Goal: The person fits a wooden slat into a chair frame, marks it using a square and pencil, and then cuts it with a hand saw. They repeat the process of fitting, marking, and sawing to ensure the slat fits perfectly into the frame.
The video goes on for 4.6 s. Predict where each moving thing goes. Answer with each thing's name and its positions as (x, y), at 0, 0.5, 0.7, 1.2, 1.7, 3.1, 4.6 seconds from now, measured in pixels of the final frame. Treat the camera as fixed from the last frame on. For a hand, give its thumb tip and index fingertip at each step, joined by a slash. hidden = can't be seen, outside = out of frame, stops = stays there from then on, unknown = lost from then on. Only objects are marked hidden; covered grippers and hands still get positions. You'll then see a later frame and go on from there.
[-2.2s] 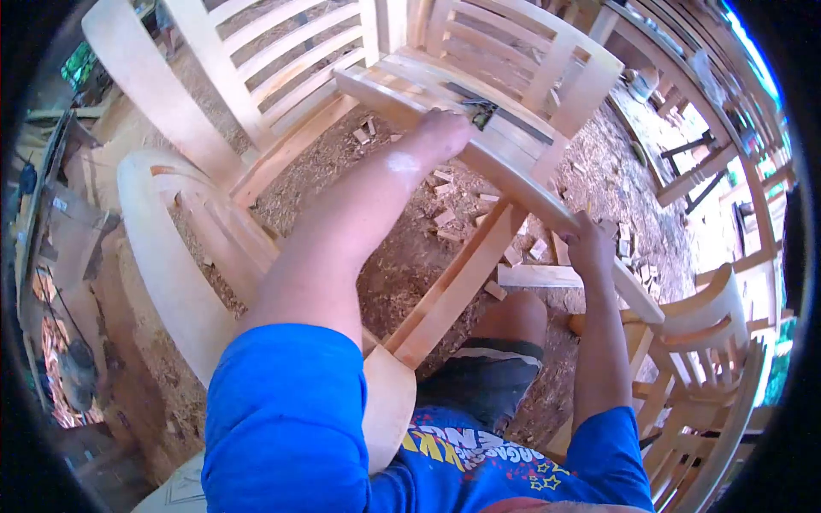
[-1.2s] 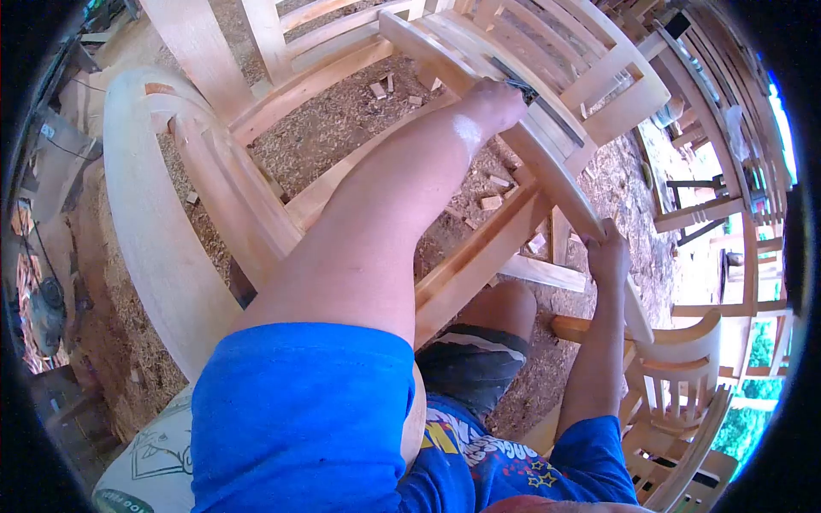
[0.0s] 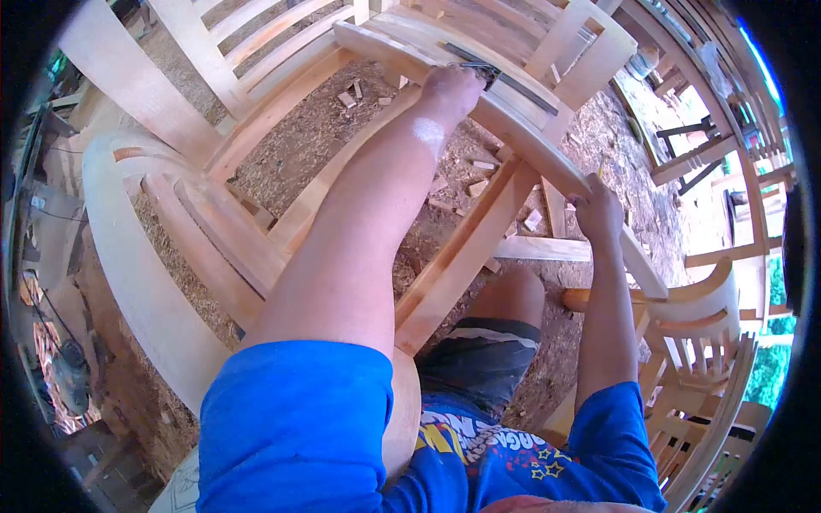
long pale wooden slat: (523, 139) (520, 138) (521, 137) (520, 137) (528, 144) (545, 153) (523, 136)
left hand: (466, 89)/(472, 87) (467, 92)/(469, 91) (470, 88)/(470, 88) (465, 88)/(470, 91) (490, 103)/(496, 102) (493, 99)/(489, 88) (478, 96)/(490, 90)
right hand: (576, 198)/(587, 186) (574, 199)/(587, 188) (573, 200)/(587, 191) (574, 199)/(587, 187) (576, 196)/(589, 186) (524, 178)/(525, 170) (465, 219)/(469, 215)

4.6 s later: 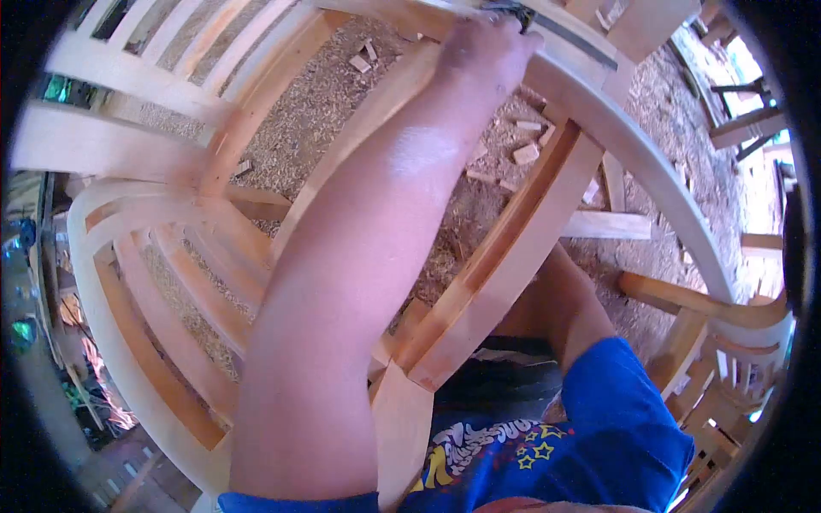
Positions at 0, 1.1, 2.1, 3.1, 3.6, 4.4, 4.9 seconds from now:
long pale wooden slat: (577, 103) (591, 110) (589, 111) (594, 116) (571, 142) (544, 189) (546, 196)
metal combination square: (532, 19) (532, 19) (532, 19) (532, 19) (532, 19) (532, 19) (584, 88)
yellow pencil: hidden (594, 161) (596, 162) hidden hidden (597, 33) (616, 127)
left hand: (508, 48)/(524, 38) (514, 48)/(522, 45) (518, 47)/(523, 45) (517, 50)/(527, 45) (505, 85)/(516, 70) (488, 112)/(465, 115) (500, 94)/(478, 62)
right hand: (509, 198)/(514, 192) (582, 150)/(588, 146) (585, 151)/(588, 143) (643, 170)/(647, 155) (647, 181)/(655, 183) (577, 46)/(587, 38) (566, 149)/(586, 128)

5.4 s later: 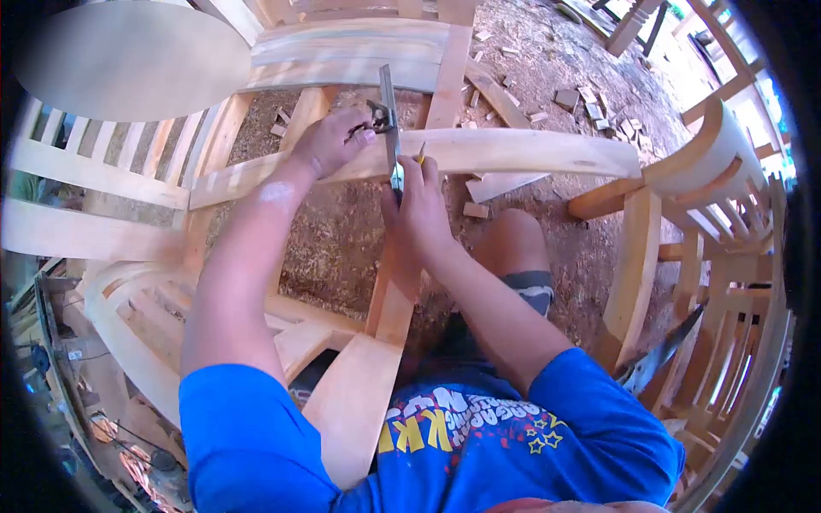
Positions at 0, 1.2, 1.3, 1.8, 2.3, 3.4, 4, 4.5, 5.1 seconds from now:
metal combination square: (387, 124) (390, 135) (392, 135) (395, 134) (396, 135) (397, 134) (398, 132) (395, 133) (403, 132)
yellow pencil: (421, 155) (435, 151) (436, 151) (434, 152) (433, 151) (427, 133) (455, 193) (471, 228) (490, 270)
left hand: (371, 136)/(368, 121) (377, 138)/(378, 127) (379, 139)/(380, 128) (378, 139)/(378, 127) (378, 139)/(378, 127) (379, 139)/(378, 130) (380, 137)/(376, 127) (385, 116)/(377, 119) (388, 117)/(386, 126)
right hand: (388, 191)/(404, 156) (423, 150)/(429, 155) (423, 152)/(430, 156) (421, 155)/(429, 157) (421, 154)/(430, 154) (411, 140)/(421, 136) (433, 197)/(438, 195) (465, 268)/(460, 261) (480, 270)/(475, 263)

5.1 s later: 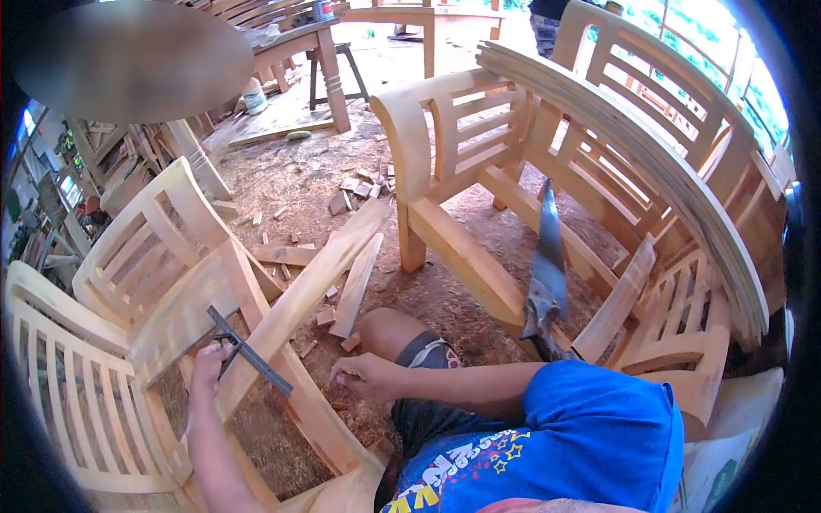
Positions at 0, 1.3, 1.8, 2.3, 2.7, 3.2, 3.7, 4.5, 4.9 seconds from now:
metal combination square: (240, 346) (205, 303) stops
yellow pencil: (346, 374) hidden hidden (306, 309) (309, 291) (377, 235) (418, 204) hidden hidden
left hand: (227, 344)/(232, 350) (224, 338)/(209, 320) (271, 457)/(257, 433) (273, 460)/(249, 423) outside/(361, 476) (296, 470)/(273, 436) (281, 454)/(263, 424) (250, 446)/(241, 425) (276, 455)/(273, 445)
right hand: (339, 380)/(336, 380) (350, 393)/(342, 386) (328, 381)/(331, 378) (312, 329)/(310, 329) (312, 307)/(314, 309) (420, 220)/(424, 216) (421, 207)/(426, 203) (475, 235)/(485, 216) (538, 341)/(560, 297)

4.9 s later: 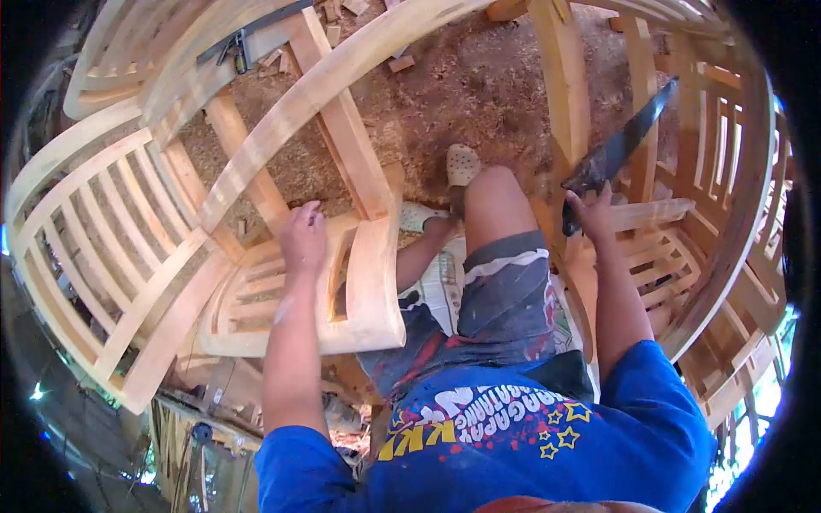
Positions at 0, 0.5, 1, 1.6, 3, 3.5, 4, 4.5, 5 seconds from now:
long pale wooden slat: (314, 90) (335, 73) (387, 103) (383, 137) (379, 147) stops
hand saw: (613, 154) (633, 154) (623, 256) (426, 243) (366, 218) (363, 195) (359, 173) (355, 171) (347, 165)
left hand: (319, 213)/(316, 201) (305, 142)/(285, 104) (326, 148)/(320, 114) (340, 164)/(342, 130) (360, 131)/(328, 105) stops
right hand: (572, 192)/(611, 177) (603, 186)/(630, 177) (575, 331)/(603, 319) (424, 355)/(461, 310) (360, 311)/(397, 269) (361, 295)/(396, 254) (357, 269)/(391, 233) (352, 262)/(384, 224) (340, 226)/(371, 191)

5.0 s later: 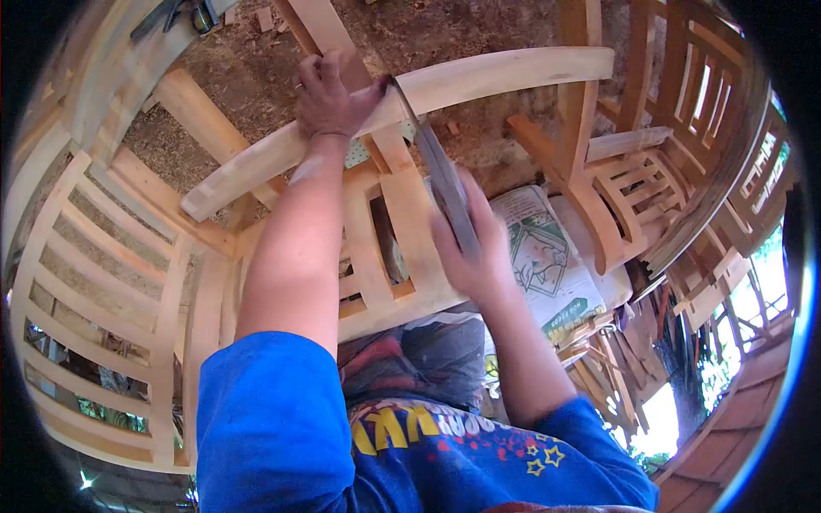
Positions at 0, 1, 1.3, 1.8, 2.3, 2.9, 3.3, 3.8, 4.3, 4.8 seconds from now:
long pale wooden slat: (398, 97) (395, 97) (396, 96) (389, 101) (379, 101) (383, 101) (395, 96) stops
hand saw: (423, 139) (457, 215) (418, 119) (394, 72) (392, 68) (393, 68) (439, 168) (463, 232) (473, 262) (461, 237)
left hand: (382, 83)/(341, 52) (364, 76)/(339, 53) stops
right hand: (433, 215)/(456, 167) (473, 311)/(493, 260) (427, 194)/(446, 152) (406, 143)/(421, 110) (402, 131)/(415, 115) (403, 139)/(419, 111) (452, 241)/(466, 196) (473, 308)/(491, 259) (486, 352)/(503, 303) (474, 322)/(494, 274)

